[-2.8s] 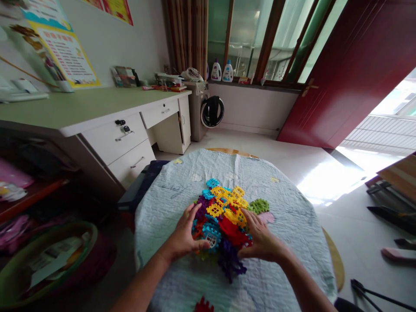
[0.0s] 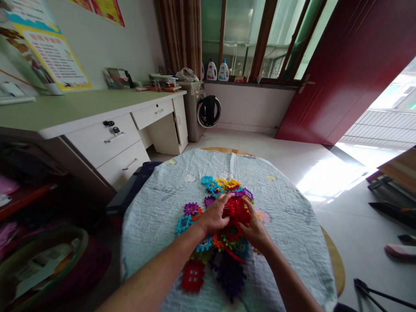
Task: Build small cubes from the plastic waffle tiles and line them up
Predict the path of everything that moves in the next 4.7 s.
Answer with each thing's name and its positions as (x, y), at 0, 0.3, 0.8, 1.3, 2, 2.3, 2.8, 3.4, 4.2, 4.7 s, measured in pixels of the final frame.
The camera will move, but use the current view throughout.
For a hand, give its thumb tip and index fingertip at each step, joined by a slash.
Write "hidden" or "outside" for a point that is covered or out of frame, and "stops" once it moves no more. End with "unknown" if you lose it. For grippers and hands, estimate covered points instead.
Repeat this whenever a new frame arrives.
left hand: (227, 219)/(235, 194) (234, 194)/(242, 183) (235, 202)/(233, 183) (205, 261)/(207, 219) (208, 232)/(203, 207) (220, 224)/(208, 201) (202, 203)/(201, 190) (218, 205)/(216, 189) (229, 200)/(226, 187) (231, 187)/(232, 185)
right hand: (238, 222)/(240, 199) (252, 210)/(249, 207) (245, 217)/(251, 206) (233, 228)/(228, 217) (227, 233)/(242, 200) (230, 220)/(242, 195) (249, 216)/(244, 204) (240, 229)/(241, 216) (250, 224)/(250, 211) (250, 219)/(246, 209)

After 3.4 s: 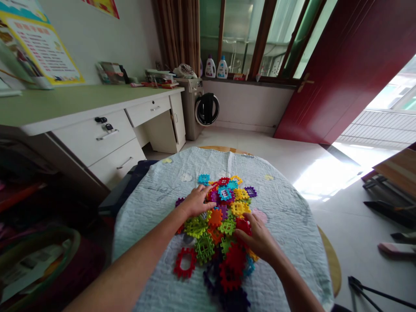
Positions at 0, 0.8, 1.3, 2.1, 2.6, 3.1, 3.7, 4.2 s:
pile of colorful waffle tiles: (220, 231) (219, 233) (215, 234) (215, 236) (216, 237) (214, 245) (209, 242) (205, 240)
left hand: (214, 205)/(213, 188) (227, 199)/(224, 186) (228, 186)/(230, 185) (235, 232)/(243, 231) (223, 205)/(221, 188) (220, 207)/(223, 192) (184, 217)/(180, 196) (156, 210)/(154, 206)
right hand: (237, 230)/(239, 216) (247, 224)/(247, 211) (248, 219)/(243, 210) (258, 210)/(261, 202) (249, 210)/(251, 199) (242, 219)/(237, 211) (225, 252)/(222, 230) (221, 303)/(206, 245)

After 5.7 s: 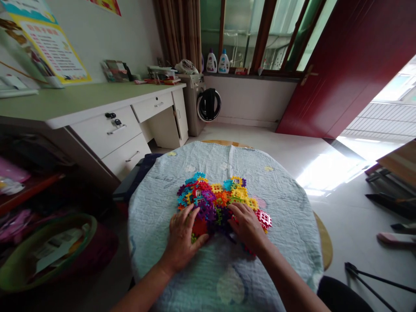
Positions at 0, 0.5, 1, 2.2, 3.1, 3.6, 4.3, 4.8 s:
red waffle tile: hidden (264, 216) (269, 213) (268, 209) (265, 209) (267, 208) (265, 209) (268, 205)
left hand: (205, 233)/(199, 209) (184, 194)/(182, 186) (185, 195)/(183, 191) stops
right hand: (231, 219)/(224, 208) (265, 226)/(260, 206) (266, 221)/(261, 203) (265, 215)/(261, 198) (262, 215)/(260, 201) (266, 210)/(269, 196) (265, 214)/(264, 199) (269, 209)/(265, 200)

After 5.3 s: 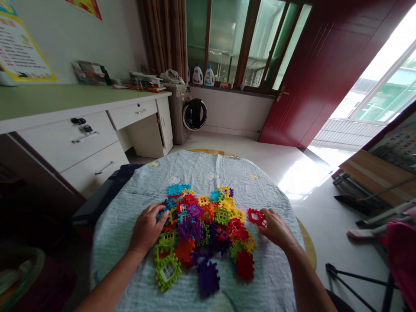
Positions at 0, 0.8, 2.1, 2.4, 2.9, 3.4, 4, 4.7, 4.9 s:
red waffle tile: (257, 218) (252, 211) (261, 227) (261, 226) (256, 196) (254, 188) (252, 189) (252, 187) (254, 191)
left hand: (167, 211)/(166, 208) (167, 212)/(166, 209) (167, 212)/(166, 209) (167, 212)/(166, 209) (167, 213)/(165, 209) (166, 212)/(165, 210) (166, 213)/(165, 210) (166, 212)/(165, 208) (168, 207)/(165, 198)
right hand: (262, 227)/(259, 218) (252, 208)/(249, 207) (263, 233)/(260, 229) (263, 233)/(260, 229) (260, 203)/(253, 193) (256, 195)/(251, 189) (255, 196)/(250, 188) (251, 191)/(246, 179) (229, 189)/(228, 184)

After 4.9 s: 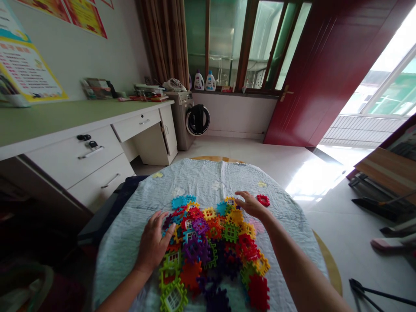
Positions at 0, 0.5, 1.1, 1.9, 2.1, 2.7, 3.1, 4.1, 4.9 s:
pile of colorful waffle tiles: (213, 247) (208, 252) (214, 263) (215, 266) (215, 265) (215, 266) (215, 267) (214, 264) (214, 263)
left hand: (172, 223)/(169, 213) (195, 212)/(194, 206) (191, 220)/(191, 214) (180, 233)/(182, 225) (171, 227)/(170, 222) (169, 228)/(170, 224) (170, 228)/(170, 225) stops
right hand: (236, 200)/(234, 194) (220, 215)/(213, 207) (255, 232)/(248, 225) (247, 246)/(242, 247) (250, 237)/(246, 238) (258, 226)/(252, 218) (237, 244)/(232, 227) (247, 233)/(240, 227) (251, 229)/(247, 223)

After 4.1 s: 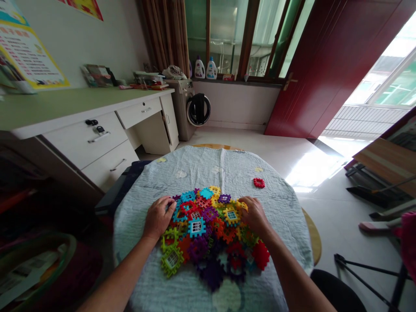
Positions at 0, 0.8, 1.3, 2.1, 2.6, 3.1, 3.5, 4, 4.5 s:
yellow waffle tile: hidden (240, 205) (240, 205) (246, 206) (244, 206) (255, 197) (254, 199) (248, 180) (248, 183)
right hand: (243, 207)/(237, 203) (246, 204)/(243, 199) (250, 206)/(244, 198) (244, 211)/(248, 199) (243, 211)/(246, 202) (253, 200)/(255, 190) (251, 201)/(256, 197) (247, 186)/(245, 176) (251, 185)/(248, 175)

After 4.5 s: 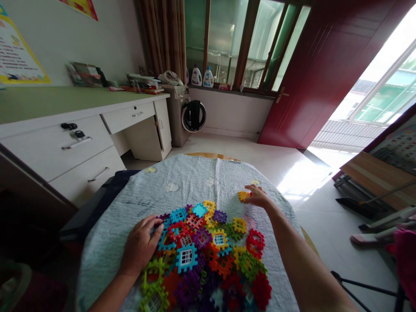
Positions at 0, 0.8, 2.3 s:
right hand: (247, 199)/(244, 188) (259, 203)/(252, 192) (244, 202)/(241, 193)

